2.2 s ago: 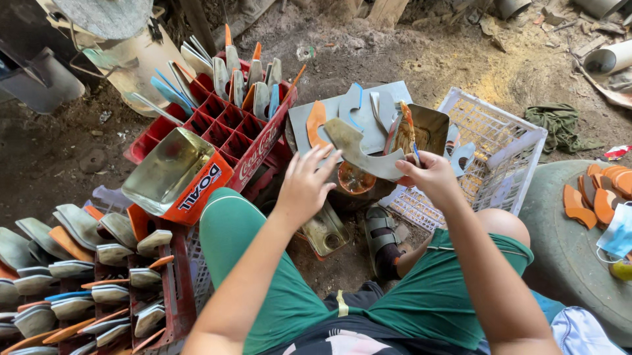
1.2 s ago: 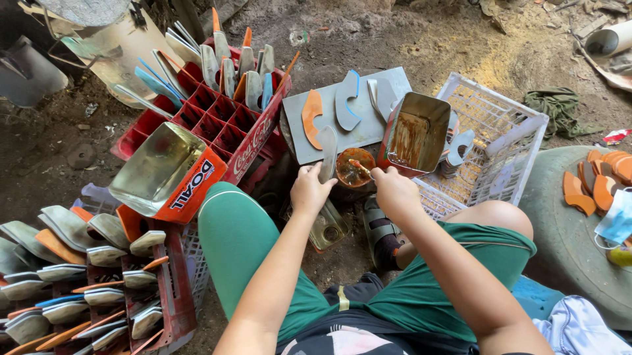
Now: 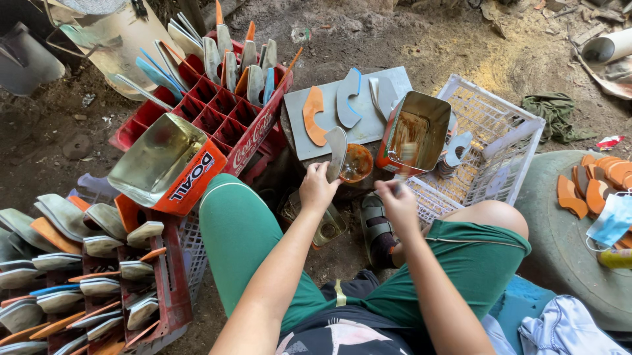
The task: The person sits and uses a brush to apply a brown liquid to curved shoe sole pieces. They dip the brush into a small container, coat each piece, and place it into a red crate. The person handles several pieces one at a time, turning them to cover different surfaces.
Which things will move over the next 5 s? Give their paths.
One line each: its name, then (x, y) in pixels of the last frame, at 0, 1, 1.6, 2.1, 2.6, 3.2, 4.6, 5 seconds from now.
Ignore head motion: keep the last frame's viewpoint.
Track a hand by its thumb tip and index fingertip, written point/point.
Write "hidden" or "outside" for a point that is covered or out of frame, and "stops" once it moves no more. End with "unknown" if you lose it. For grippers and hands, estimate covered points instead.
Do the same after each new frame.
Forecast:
grey curved sole piece: (337, 153) (311, 152) (320, 156) (347, 135) (340, 151) (307, 148) (324, 149) (306, 149)
small glue brush: (403, 173) (627, 227) (594, 252) (622, 214) (358, 167) (324, 216) (314, 220) (315, 223)
small round glue-stained container: (354, 164) (572, 202) (586, 231) (584, 243) (566, 238) stops
left hand: (341, 180)/(327, 163) (320, 180)/(315, 160) (329, 180)/(322, 164) (333, 170)/(331, 146) (315, 171)/(319, 160) (298, 182)/(296, 161) (314, 182)/(311, 158) (306, 181)/(296, 159)
right hand: (379, 182)/(381, 189) (587, 220)/(583, 229) (595, 232)/(583, 244) (625, 214)/(606, 218) (371, 180)/(371, 169) (341, 220)/(339, 214) (316, 227)/(318, 230) (328, 229)/(326, 230)

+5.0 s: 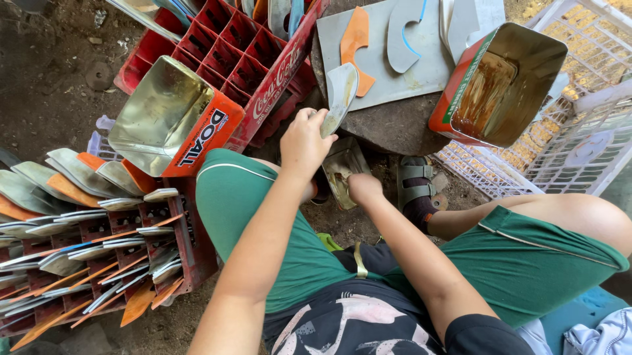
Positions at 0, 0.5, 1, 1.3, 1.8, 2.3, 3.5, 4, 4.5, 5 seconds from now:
grey curved sole piece: (339, 99) (303, 125) (297, 139) (297, 138) (290, 137) (342, 105) (364, 82) (370, 93) (367, 89) (408, 107)
small glue brush: (344, 179) (340, 181) (336, 181) (335, 178) (344, 170) (371, 143) (399, 97) (401, 91) (395, 106) (486, 108)
left hand: (335, 139)/(324, 112) (319, 142)/(301, 134) (314, 148)/(295, 143) (315, 148)/(297, 143) (308, 146)/(289, 143) (317, 139)/(319, 119) (338, 122)/(336, 98) (337, 123)/(344, 99) (342, 123)/(344, 94) (372, 135)/(381, 110)
right hand: (357, 188)/(355, 187) (347, 188)/(342, 186) (339, 181)/(335, 184) (336, 177)/(333, 181) (353, 172)/(345, 173) (391, 165)/(391, 151) (408, 130)/(406, 124) (409, 119)/(410, 115) (412, 128)/(412, 123) (502, 118)/(496, 115)

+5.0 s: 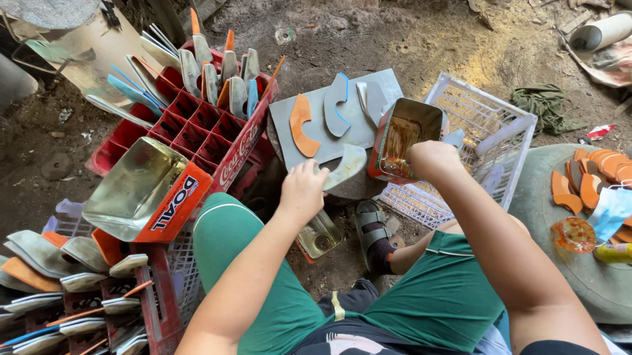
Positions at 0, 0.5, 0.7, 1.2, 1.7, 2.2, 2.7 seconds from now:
grey curved sole piece: (346, 167) (350, 160) (361, 141) (394, 138) (398, 133) (402, 135) (398, 128)
small glue brush: (405, 163) (434, 142) (446, 142) (420, 155) (419, 145) (402, 158) (409, 146)
left hand: (321, 191)/(325, 171) (328, 188)/(330, 165) (335, 168)/(340, 147) (365, 157)/(369, 146) (366, 155)/(373, 139) (365, 151)/(378, 134) (367, 152)/(373, 140)
right hand: (417, 169)/(414, 167) (451, 156)/(449, 149) (462, 160)/(461, 150) (431, 172)/(430, 158) (427, 169)/(425, 154) (418, 178)/(415, 165) (420, 169)/(417, 156)

